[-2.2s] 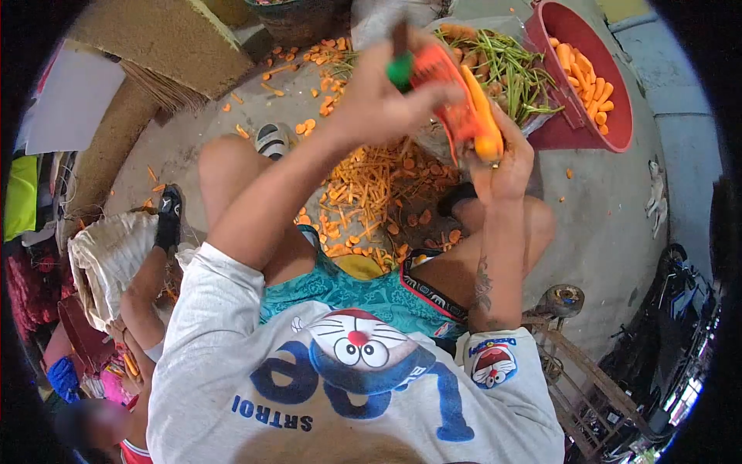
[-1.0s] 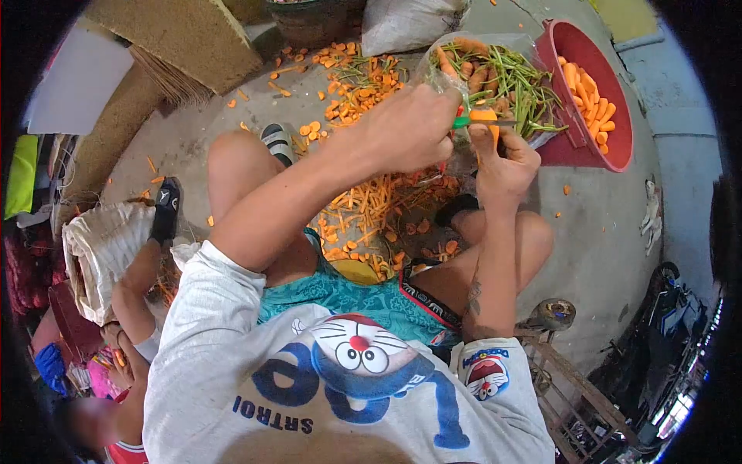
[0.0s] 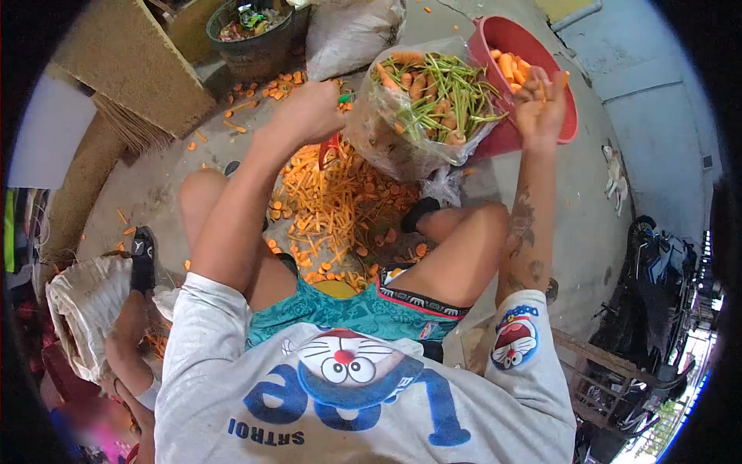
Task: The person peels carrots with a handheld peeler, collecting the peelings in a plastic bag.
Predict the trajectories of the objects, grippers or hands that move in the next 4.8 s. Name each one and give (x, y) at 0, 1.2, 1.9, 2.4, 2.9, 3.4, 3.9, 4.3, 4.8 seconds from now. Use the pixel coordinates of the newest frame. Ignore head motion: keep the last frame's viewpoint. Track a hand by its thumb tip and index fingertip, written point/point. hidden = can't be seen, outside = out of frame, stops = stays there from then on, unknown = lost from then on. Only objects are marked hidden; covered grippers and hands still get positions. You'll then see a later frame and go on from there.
red-orange handheld peeler: (330, 146) (335, 145) (343, 134) (355, 141) (366, 149) (369, 114) (356, 68) (357, 66) (405, 127)
green-handled knife: (348, 99) (353, 98) (358, 90) (366, 109) (380, 103) (348, 84) (302, 52) (303, 51) (365, 93)
thick carrot: hidden (447, 128) (416, 123) (406, 132) (412, 119) (435, 124) (417, 137) (418, 136) (424, 141)
left hand: (331, 113)/(320, 109) (336, 111)/(328, 103) (341, 109)/(339, 91) (352, 126)/(344, 115) (369, 116)/(359, 103) (364, 102)/(359, 93) (347, 55)/(339, 51) (349, 56)/(341, 50) (402, 103)/(393, 89)
right hand: (568, 82)/(547, 73) (440, 140)/(446, 134) (410, 96)/(414, 97) (378, 136)/(389, 134) (415, 117)/(417, 106) (457, 112)/(439, 100) (438, 119)/(414, 108) stops

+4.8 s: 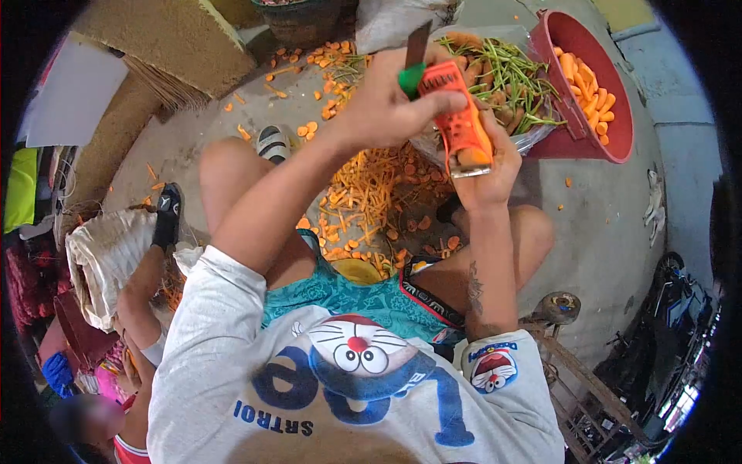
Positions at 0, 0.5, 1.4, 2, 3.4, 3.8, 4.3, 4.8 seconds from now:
red-orange handheld peeler: (456, 118) (412, 46) (459, 115) (409, 42) (419, 48) (401, 30) (446, 124) (446, 128)
green-handled knife: (412, 72) (346, 21) (408, 73) (347, 18) (351, 19) (335, 13) (455, 110) (462, 114)
thick carrot: (475, 137) (468, 136) (481, 135) (476, 130) (478, 137) (466, 136) (491, 123) (483, 120)
left hand: (455, 89)/(446, 71) (407, 16)/(393, 14) (465, 99)/(454, 80) (403, 26)/(392, 22) (413, 21)/(401, 18) (395, 2)/(384, 5) (436, 124)/(442, 91) (433, 123)/(438, 100)
right hand: (491, 112)/(471, 99) (491, 121)/(467, 99) (498, 111)/(474, 94) (500, 119)/(474, 98) (507, 129)/(473, 102) (490, 123)/(460, 100) (507, 118)/(481, 112) (508, 114)/(482, 118)

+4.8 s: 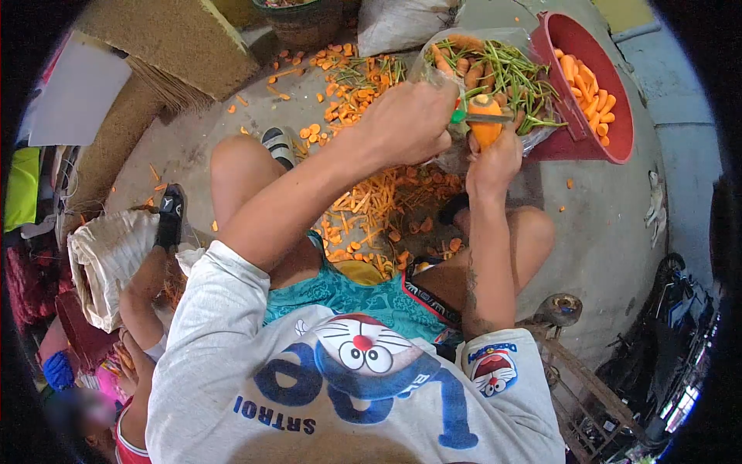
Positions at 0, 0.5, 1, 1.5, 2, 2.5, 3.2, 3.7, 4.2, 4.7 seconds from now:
red-orange handheld peeler: (448, 130) (386, 127) (390, 125) (396, 128) (372, 121) (429, 59) (421, 50) (441, 70) (427, 54) (458, 92)
green-handled knife: (464, 116) (407, 76) (414, 76) (416, 77) (399, 80) (372, 24) (363, 22) (386, 31) (370, 26) (402, 45)
thick carrot: (485, 122) (613, 110) hidden hidden hidden hidden hidden hidden hidden hidden
tapered carrot: hidden hidden (520, 118) (510, 101) (453, 94) (487, 114) (483, 116) (483, 125) (480, 119) (489, 130)
left hand: (435, 125)/(440, 102) (393, 91)/(383, 82) (398, 89)/(387, 78) (405, 88)/(397, 76) (390, 93)/(385, 83) (428, 40)/(416, 35) (410, 32)/(403, 31) (439, 48)/(427, 38) (421, 37)/(410, 36) (457, 67)/(444, 52)
right hand: (509, 116)/(484, 120) (623, 130)/(606, 98) (506, 116)/(518, 129) (490, 101)/(503, 100) (446, 109)/(455, 92) (500, 93)/(485, 84) (503, 105)/(477, 87) (501, 104)/(478, 87) (497, 103)/(472, 88) (504, 106)/(481, 89)

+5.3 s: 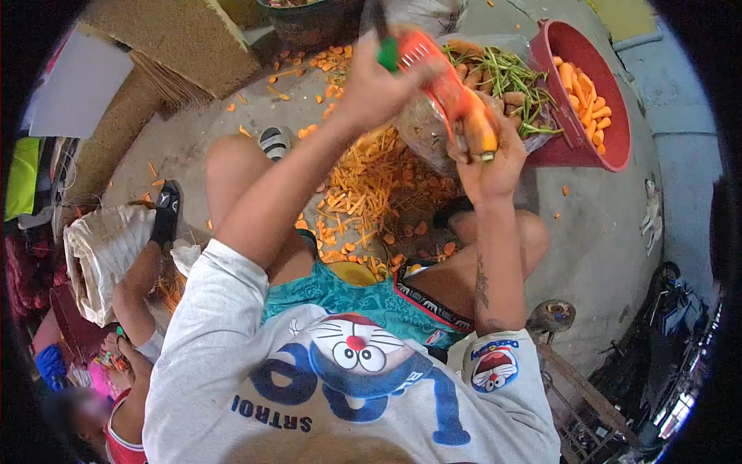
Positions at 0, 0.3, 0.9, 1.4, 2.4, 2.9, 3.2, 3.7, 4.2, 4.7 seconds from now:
red-orange handheld peeler: (445, 88) (433, 72) (429, 59) (430, 67) (393, 137) (409, 134) (421, 132) (379, 121) (373, 125) (371, 115)
green-handled knife: (387, 49) (374, 39) (369, 29) (373, 37) (417, 92) (459, 112) (440, 98) (405, 73) (403, 70) (395, 62)
tapered carrot: (482, 128) (477, 126) (479, 133) (479, 126) (496, 135) (479, 120) (474, 117) (617, 93) hidden hidden
short carrot: hidden hidden hidden hidden hidden hidden hidden hidden (498, 107) (534, 79)
left hand: (443, 62)/(428, 51) (430, 51)/(419, 44) (421, 48)/(409, 40) (418, 48)/(406, 38) (412, 106)/(396, 96) (436, 120)/(431, 101) (423, 107)/(418, 90) (389, 86)/(380, 76) (381, 87)/(375, 76) (378, 74)/(372, 64)
right hand: (498, 110)/(478, 94) (494, 116)/(472, 100) (497, 113)/(476, 95) (495, 111)/(470, 98) (513, 111)/(490, 107) (498, 110)/(474, 107) (492, 110)/(471, 108) (605, 98)/(592, 85) (486, 115)/(494, 112) (546, 79)/(535, 76)

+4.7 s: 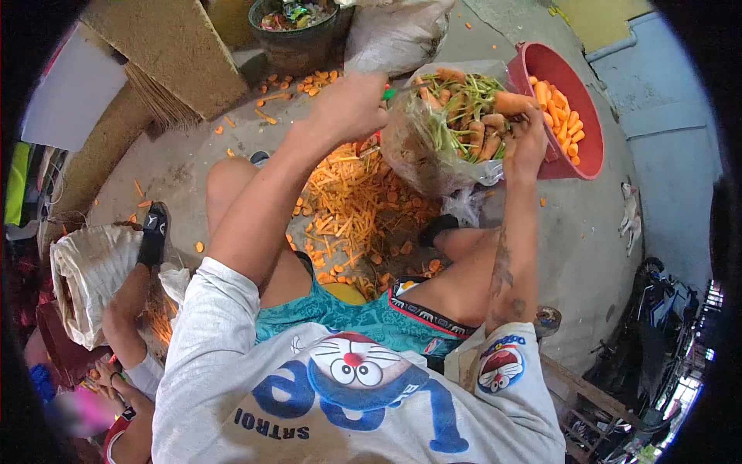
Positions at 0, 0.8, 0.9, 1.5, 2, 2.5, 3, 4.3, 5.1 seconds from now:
red-orange handheld peeler: (370, 142) (410, 111) (414, 92) (401, 78) (444, 140) (407, 85) (447, 143) (421, 96) (447, 133)
green-handled knife: (392, 93) (385, 74) (370, 58) (355, 53) (407, 93) (356, 55) (410, 104) (374, 67) (401, 91)
short carrot: (514, 104) (473, 131) (475, 144) (453, 154) (458, 163) (457, 158) (459, 164) (464, 155) (468, 158)
left hand: (377, 104)/(371, 94) (411, 87)/(403, 76) (412, 73)/(406, 70) (401, 62)/(395, 62) (448, 114)/(444, 97) (407, 67)/(398, 64) (451, 118)/(444, 102) (420, 78)/(409, 76) (445, 113)/(438, 95)
right hand: (525, 104)/(514, 101) (487, 133)/(490, 116) (489, 139)/(473, 128) (469, 145)/(454, 132) (478, 140)/(461, 127) (472, 146)/(457, 130) (476, 142)/(463, 128) (479, 145)/(462, 135) (483, 140)/(465, 124)

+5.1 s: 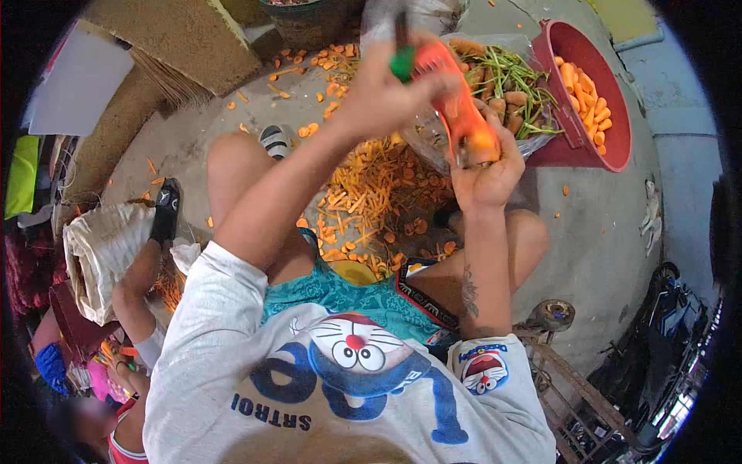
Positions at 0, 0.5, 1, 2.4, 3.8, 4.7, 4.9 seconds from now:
red-orange handheld peeler: (457, 104) (428, 64) (431, 69) (435, 159) (360, 111) (413, 111) (414, 118)
green-handled knife: (402, 56) (371, 30) (372, 36) (459, 119) (384, 56) (432, 64) (436, 68)
carrot with green stalks: hidden hidden hidden hidden (463, 70) (482, 77) (474, 82)
left hand: (454, 81)/(447, 61) (435, 59)/(426, 40) (430, 51)/(421, 40) (433, 127)/(428, 106) (365, 73)/(359, 65) (418, 83)/(418, 58) (426, 83)/(419, 63)
right hand: (501, 115)/(480, 96) (490, 127)/(473, 101) (493, 119)/(473, 100) (497, 120)/(475, 110) (452, 76)/(456, 71) (499, 80)/(488, 68) (487, 89)/(483, 80)

